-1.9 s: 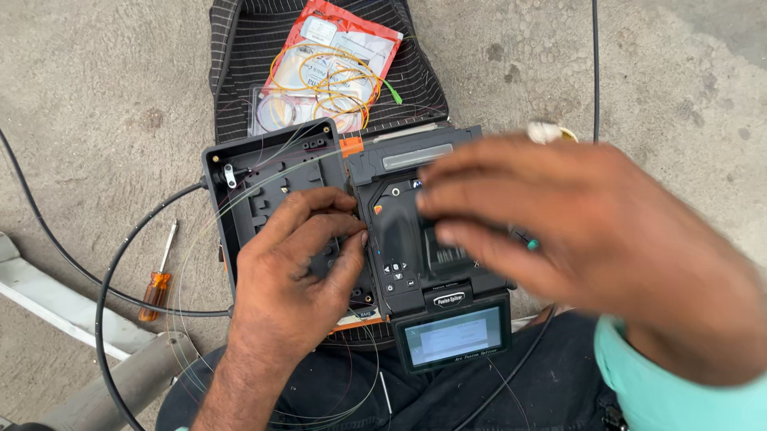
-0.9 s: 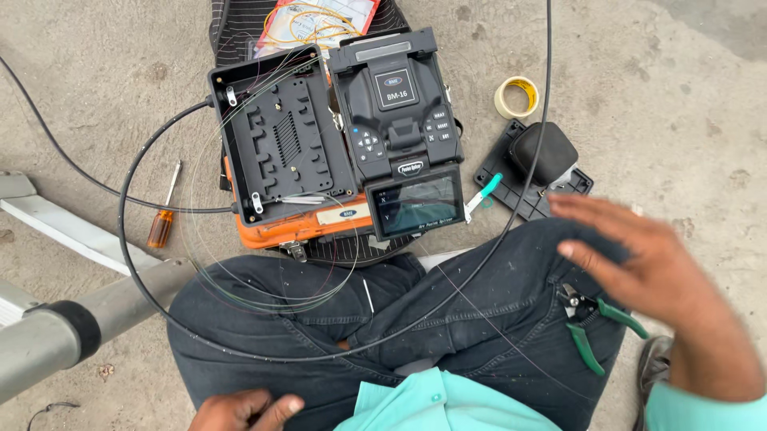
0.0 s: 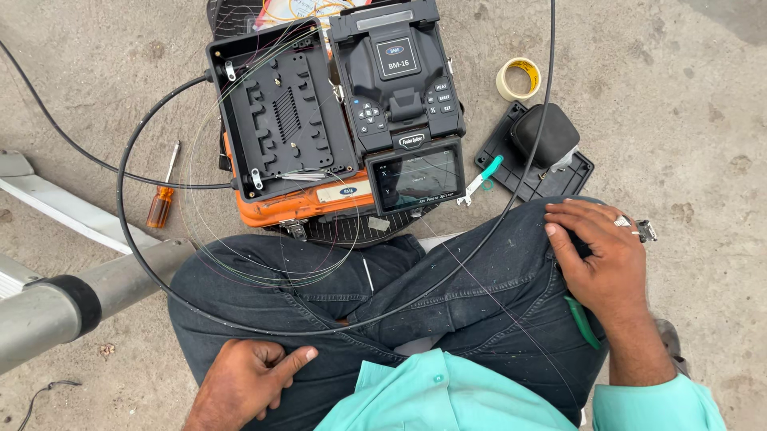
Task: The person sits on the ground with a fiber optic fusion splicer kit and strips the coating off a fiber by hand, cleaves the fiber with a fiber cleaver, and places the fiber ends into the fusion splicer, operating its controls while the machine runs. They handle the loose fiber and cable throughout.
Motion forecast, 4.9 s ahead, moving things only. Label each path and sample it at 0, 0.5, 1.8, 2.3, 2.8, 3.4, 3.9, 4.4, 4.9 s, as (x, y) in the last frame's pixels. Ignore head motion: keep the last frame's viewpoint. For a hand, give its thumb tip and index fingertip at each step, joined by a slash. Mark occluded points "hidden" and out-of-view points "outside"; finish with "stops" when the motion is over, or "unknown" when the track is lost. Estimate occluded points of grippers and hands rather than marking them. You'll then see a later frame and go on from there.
black hinged splicer wind cover: (395, 60) (395, 60) (395, 60) (395, 60) (395, 60) (390, 62) (387, 61) (396, 63) (414, 130)
left hand: (310, 354)/(277, 393) (311, 352)/(278, 392) (309, 355)/(276, 394) (383, 390)/(363, 374) (381, 72)/(362, 27) (386, 72)/(363, 35) (384, 72)/(363, 37) (396, 79)/(369, 29) (349, 119)/(331, 52)
right hand: (549, 226)/(551, 218) (549, 226)/(551, 219) (549, 226)/(551, 219) (550, 227)/(550, 219) (482, 94)/(487, 47) (453, 62)/(448, 41) (446, 67)/(441, 51) (445, 68)/(441, 54) (456, 50)/(463, 19)

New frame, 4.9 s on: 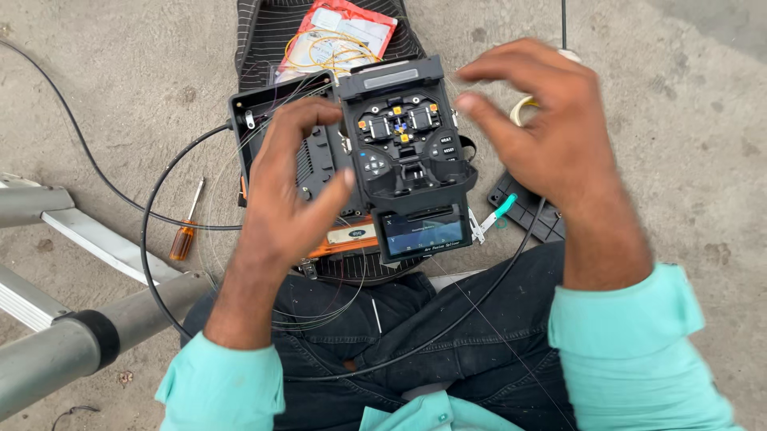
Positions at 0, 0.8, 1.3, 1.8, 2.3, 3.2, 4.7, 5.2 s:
dark green-handled fiber stripper: (581, 396) (581, 396) (595, 408) outside outside outside outside outside
thin optical fiber strand: hidden (283, 240) (461, 401) (475, 430) (477, 427) (476, 420) (478, 422) outside
left hand: (354, 172)/(337, 111) (270, 249)/(266, 248) (449, 410)/(446, 409) outside outside outside outside outside
right hand: (461, 104)/(467, 76) (569, 178)/(580, 151) (576, 420)/(563, 353) outside/(477, 416) outside/(487, 420) outside/(494, 422) outside/(487, 414) (486, 429)/(494, 414)

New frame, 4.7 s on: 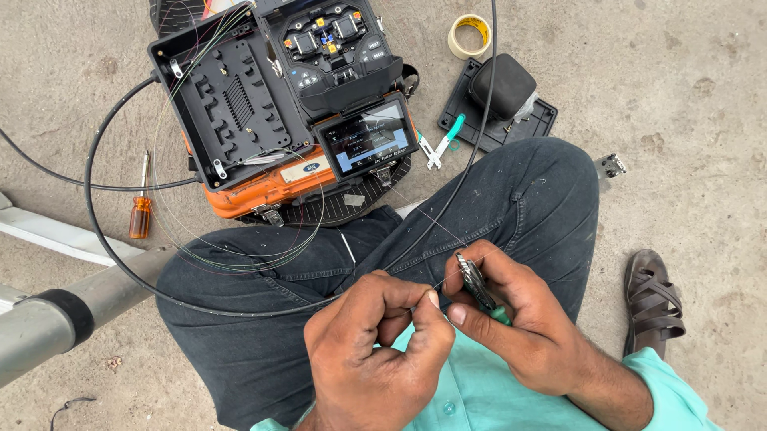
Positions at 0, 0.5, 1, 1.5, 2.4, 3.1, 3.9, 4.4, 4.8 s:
dark green-handled fiber stripper: (479, 289) (483, 295) (538, 256) (601, 273) (554, 228) stops
silver fiber cleaver: (611, 166) (611, 166) (611, 166) (611, 166) (577, 183) (622, 220) (471, 291) stops
thin optical fiber strand: (439, 286) (454, 295) (460, 330) (486, 317) (328, 309) (438, 289) (454, 314) stops
left hand: (434, 299)/(422, 301) (448, 310)/(439, 311) (449, 332)/(429, 343) (470, 328)/(460, 333) (337, 311)/(333, 302) (428, 292)/(420, 285) (447, 334)/(446, 316) (451, 335)/(452, 318) (450, 344)/(434, 299)
right hand: (454, 311)/(452, 291) (452, 302)/(458, 289) (484, 267)/(503, 250) (508, 311)/(564, 283) (555, 189)/(601, 173) (642, 250)/(638, 174) (491, 336)/(467, 245) (494, 335)/(477, 247) (486, 311)/(473, 241)

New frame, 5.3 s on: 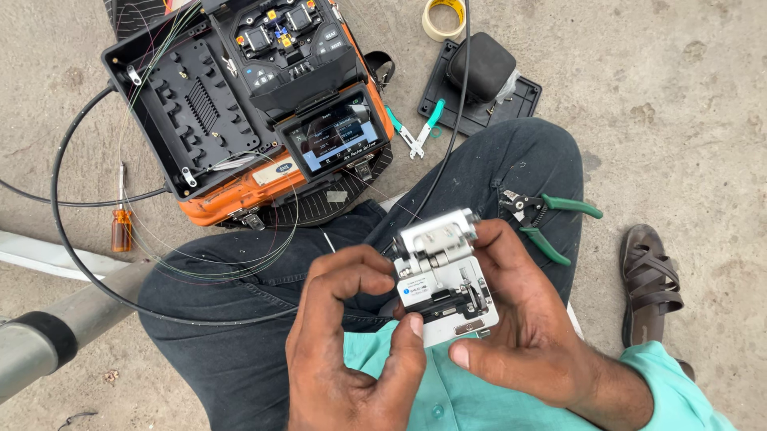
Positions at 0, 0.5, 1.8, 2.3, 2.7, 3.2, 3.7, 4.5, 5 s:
silver fiber cleaver: (445, 290) (442, 286) (453, 272) (461, 293) (448, 289) (469, 280) (499, 283) (516, 325) (493, 331)
thin optical fiber strand: (423, 314) (422, 310) hidden hidden (413, 315) (427, 314) (329, 312) hidden hidden
left hand: (410, 321)/(383, 283) (407, 329)/(412, 298) (440, 342)/(457, 287) (476, 348)/(461, 266) (394, 287)/(368, 219) (425, 327)/(416, 312) (317, 327)/(312, 324) (454, 295)/(439, 300) (423, 285)/(408, 305)
right hand: (464, 348)/(448, 240) (455, 345)/(443, 244) (473, 349)/(454, 214) (429, 349)/(443, 211) (434, 356)/(437, 231) (484, 320)/(451, 228) (485, 357)/(474, 241) (533, 362)/(477, 278) (535, 373)/(453, 296)

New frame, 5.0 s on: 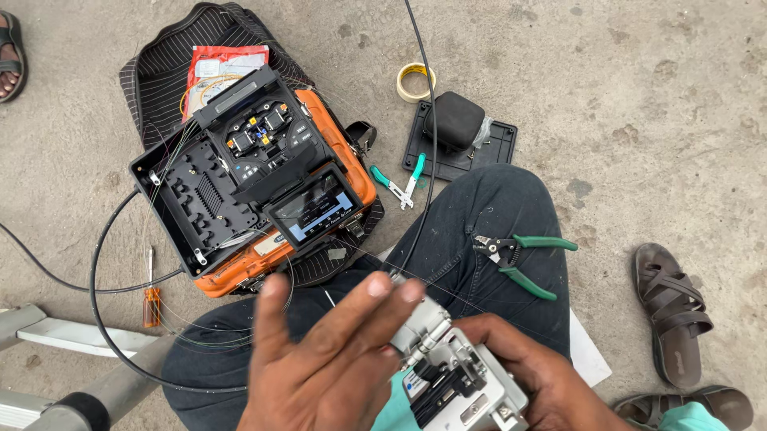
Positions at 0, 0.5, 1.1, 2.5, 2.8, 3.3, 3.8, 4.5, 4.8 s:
silver fiber cleaver: (453, 377) (441, 383) (446, 359) (579, 187) (561, 179) hidden hidden hidden hidden
thin optical fiber strand: hidden hidden hidden (231, 163) (233, 166) (219, 175) (248, 165) (245, 160) (243, 159)
left hand: (390, 338)/(377, 359) (358, 364)/(360, 371) outside/(448, 390) (226, 176)/(222, 168) (226, 178)/(217, 171) (212, 189)/(202, 181) (245, 177)/(238, 167) (242, 175)/(235, 162) (240, 175)/(233, 161)
right hand: (501, 417)/(438, 342) (454, 430)/(432, 344) outside/(443, 327) (540, 209)/(551, 187) (534, 156)/(548, 132) (282, 166)/(267, 143) (263, 135)/(255, 127) stops

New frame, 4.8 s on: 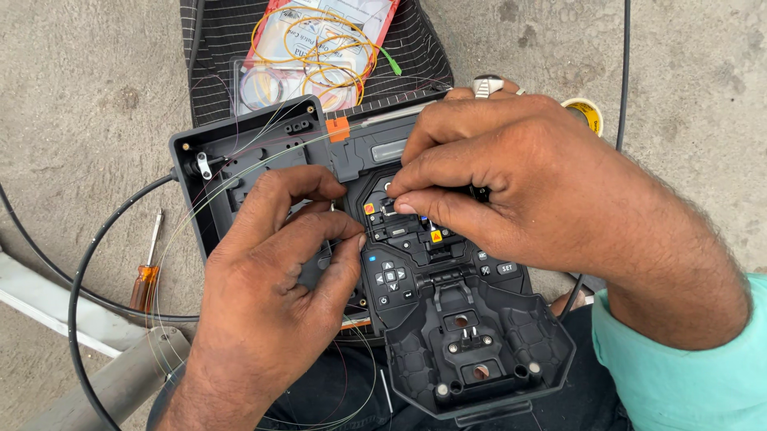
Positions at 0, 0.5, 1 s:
black hinged splicer wind cover: (477, 351) (477, 351) (427, 250)
left hand: (354, 248)/(352, 227) (353, 251)/(345, 232) (340, 249)/(335, 231)
right hand: (415, 216)/(406, 200) (509, 314)/(472, 233) (486, 281)/(466, 237)

